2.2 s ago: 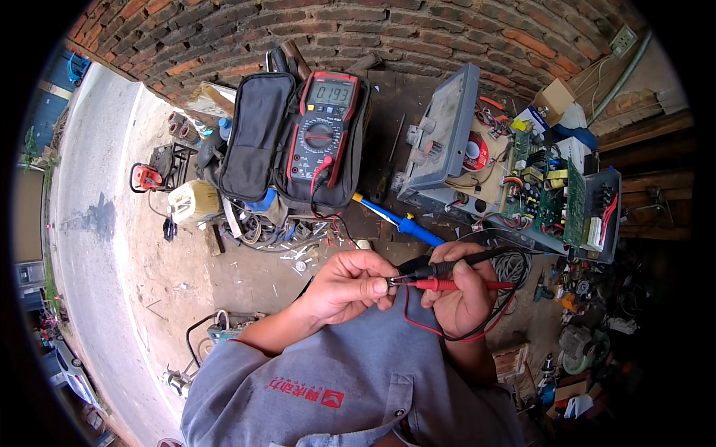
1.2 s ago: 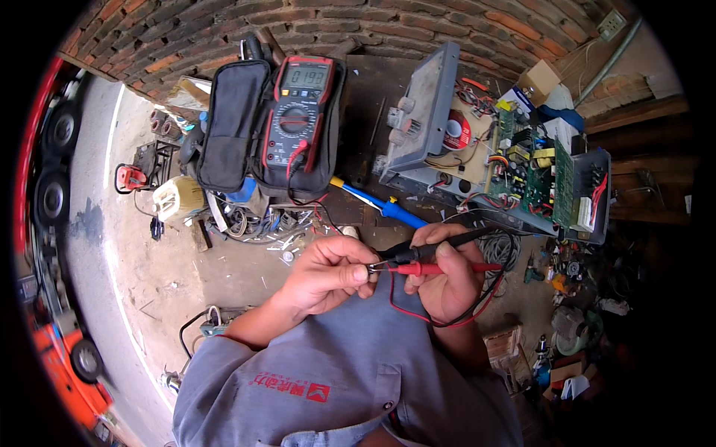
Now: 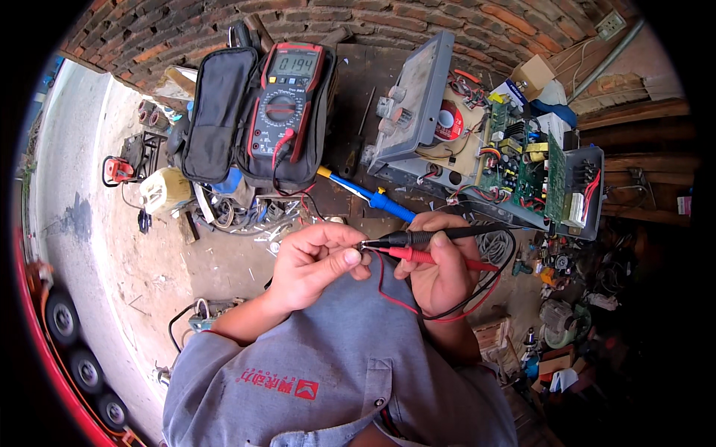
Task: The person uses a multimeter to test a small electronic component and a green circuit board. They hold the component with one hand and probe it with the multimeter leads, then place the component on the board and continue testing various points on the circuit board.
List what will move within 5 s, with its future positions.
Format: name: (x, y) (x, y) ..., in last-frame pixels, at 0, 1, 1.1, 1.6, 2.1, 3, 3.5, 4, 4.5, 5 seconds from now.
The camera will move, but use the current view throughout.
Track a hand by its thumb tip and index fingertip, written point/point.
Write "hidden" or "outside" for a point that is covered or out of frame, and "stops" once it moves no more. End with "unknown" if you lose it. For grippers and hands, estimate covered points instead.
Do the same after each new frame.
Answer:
red and black multimeter probes: (423, 248) (425, 267) (426, 267) (426, 271) (423, 274) hidden hidden hidden (419, 274) (443, 254)
left hand: (351, 255)/(361, 238) (340, 240)/(354, 233) (340, 240)/(354, 234) (342, 239)/(356, 238) (343, 242)/(354, 237) (342, 243)/(350, 242) (340, 244)/(350, 239) (340, 242)/(351, 240) (339, 243)/(352, 235) (345, 244)/(354, 229)
right hand: (443, 237)/(428, 219) (421, 261)/(425, 242) (421, 261)/(425, 243) (418, 264)/(423, 246) (413, 263)/(419, 246) unknown

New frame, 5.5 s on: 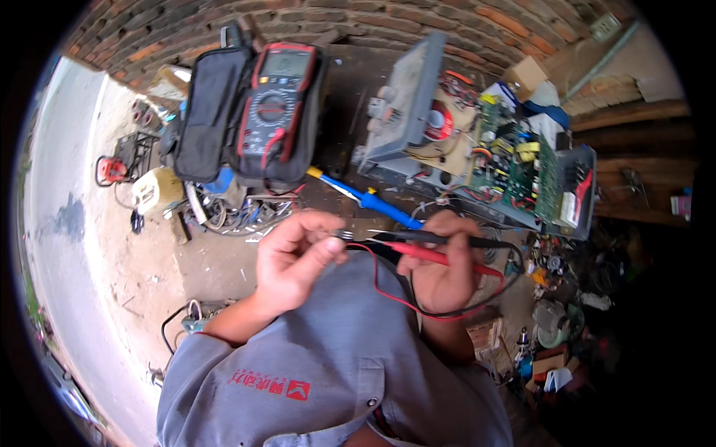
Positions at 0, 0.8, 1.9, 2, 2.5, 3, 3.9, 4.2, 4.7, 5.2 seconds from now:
red and black multimeter probes: (434, 247) (404, 228) (408, 260) (404, 256) (455, 263) (461, 259) (449, 256) (442, 260) stops
small black electronic component: (343, 236) (345, 224) (367, 213) (366, 209) (359, 227) (371, 243) (369, 246) stops
left hand: (335, 243)/(338, 226) (336, 228)/(344, 213) (357, 208)/(366, 218) (357, 207)/(366, 217) (352, 229)/(358, 218) (361, 254)/(361, 232) (364, 259)/(374, 231) (364, 260)/(377, 234) (361, 262)/(370, 243) (362, 259)/(371, 244)
right hand: (456, 238)/(439, 228) (455, 229)/(454, 212) (393, 247)/(384, 248) (397, 250)/(387, 240) (455, 257)/(444, 237) (478, 251)/(472, 229) (469, 248)/(467, 227) (461, 251)/(460, 233) (453, 254)/(456, 235) (453, 250)/(455, 233)

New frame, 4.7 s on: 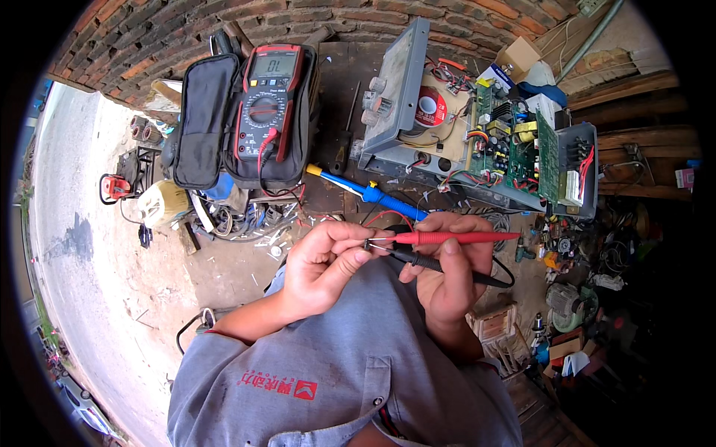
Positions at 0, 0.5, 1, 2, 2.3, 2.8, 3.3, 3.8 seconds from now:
red and black multimeter probes: (439, 251) (439, 249) (435, 245) (445, 252) (440, 255) (435, 262) stops
left hand: (362, 254)/(370, 235) (363, 252)/(371, 236) (364, 251)/(371, 236) (349, 240)/(368, 229) (350, 241)/(369, 231) stops
right hand: (455, 240)/(457, 221) (454, 236)/(455, 218) (454, 234)/(453, 216) (449, 246)/(459, 226) (438, 251)/(452, 230) (430, 255)/(446, 237) stops

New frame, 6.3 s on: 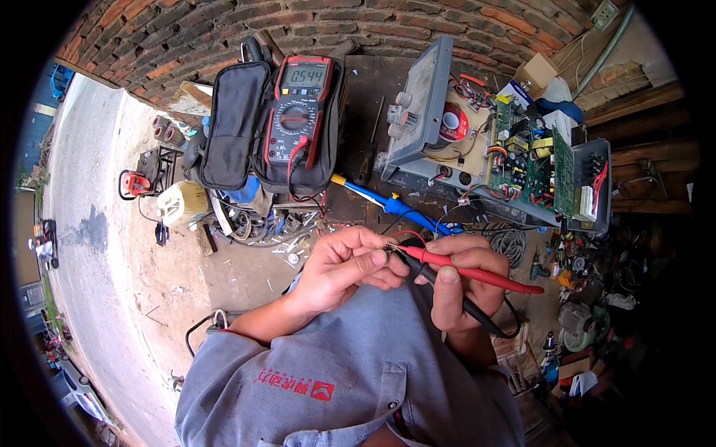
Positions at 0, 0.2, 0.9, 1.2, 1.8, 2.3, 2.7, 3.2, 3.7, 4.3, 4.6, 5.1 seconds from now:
red and black multimeter probes: (450, 274) (450, 274) (467, 262) (460, 251) (452, 246) (449, 243) (449, 243) (447, 246) (465, 250) (527, 274) (545, 266) (554, 265)
small black electronic component: hidden (388, 249) (388, 245) (389, 246) (391, 247) (391, 245) (392, 248) (390, 250) (394, 238) (471, 171) (475, 166) (475, 166)
right hand: (441, 270)/(462, 255) (442, 271)/(462, 255) (482, 253)/(485, 237) (478, 239)/(476, 221) (475, 228)/(466, 215) (469, 227)/(462, 213) (467, 228)/(462, 216) (468, 231)/(462, 218) (483, 240)/(482, 224) (536, 266)/(534, 254) (549, 257)/(546, 245) (557, 255)/(552, 244)

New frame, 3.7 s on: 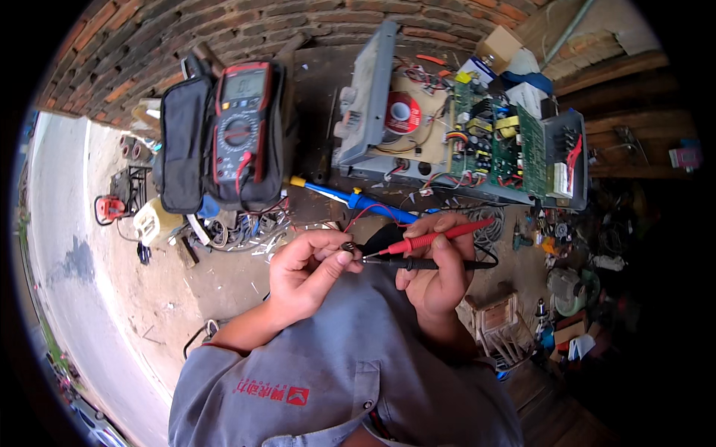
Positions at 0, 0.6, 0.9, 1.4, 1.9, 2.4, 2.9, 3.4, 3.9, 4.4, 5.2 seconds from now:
red and black multimeter probes: (426, 251) (500, 263) (519, 253) (529, 251) (522, 222) (507, 231) (500, 230) (495, 230) (500, 220) (503, 230) (500, 233)
small black electronic component: (348, 247) (431, 160) (435, 154) stops
small black electronic component: (418, 150) (418, 150) (414, 157) (414, 163) (477, 246) (459, 254) (455, 252) (455, 250) (440, 241) (436, 236) (437, 234)
left hand: (344, 258)/(346, 238) (427, 169)/(420, 157) (412, 165)/(398, 162) (411, 160)/(400, 157) (459, 252)/(456, 242) (448, 261)/(437, 250) (444, 259)/(432, 247) (446, 257)/(438, 245) (421, 248)/(426, 240) (414, 233)/(423, 242) (415, 234)/(424, 240)
right hand: (445, 239)/(442, 222) (510, 254)/(506, 242) (524, 243)/(520, 231) (531, 240)/(526, 228) (532, 209)/(525, 196) (515, 217)/(506, 202) (509, 213)/(500, 200) (509, 212)/(496, 201) (515, 207)/(507, 187) (499, 228)/(508, 206) (494, 231)/(504, 211)

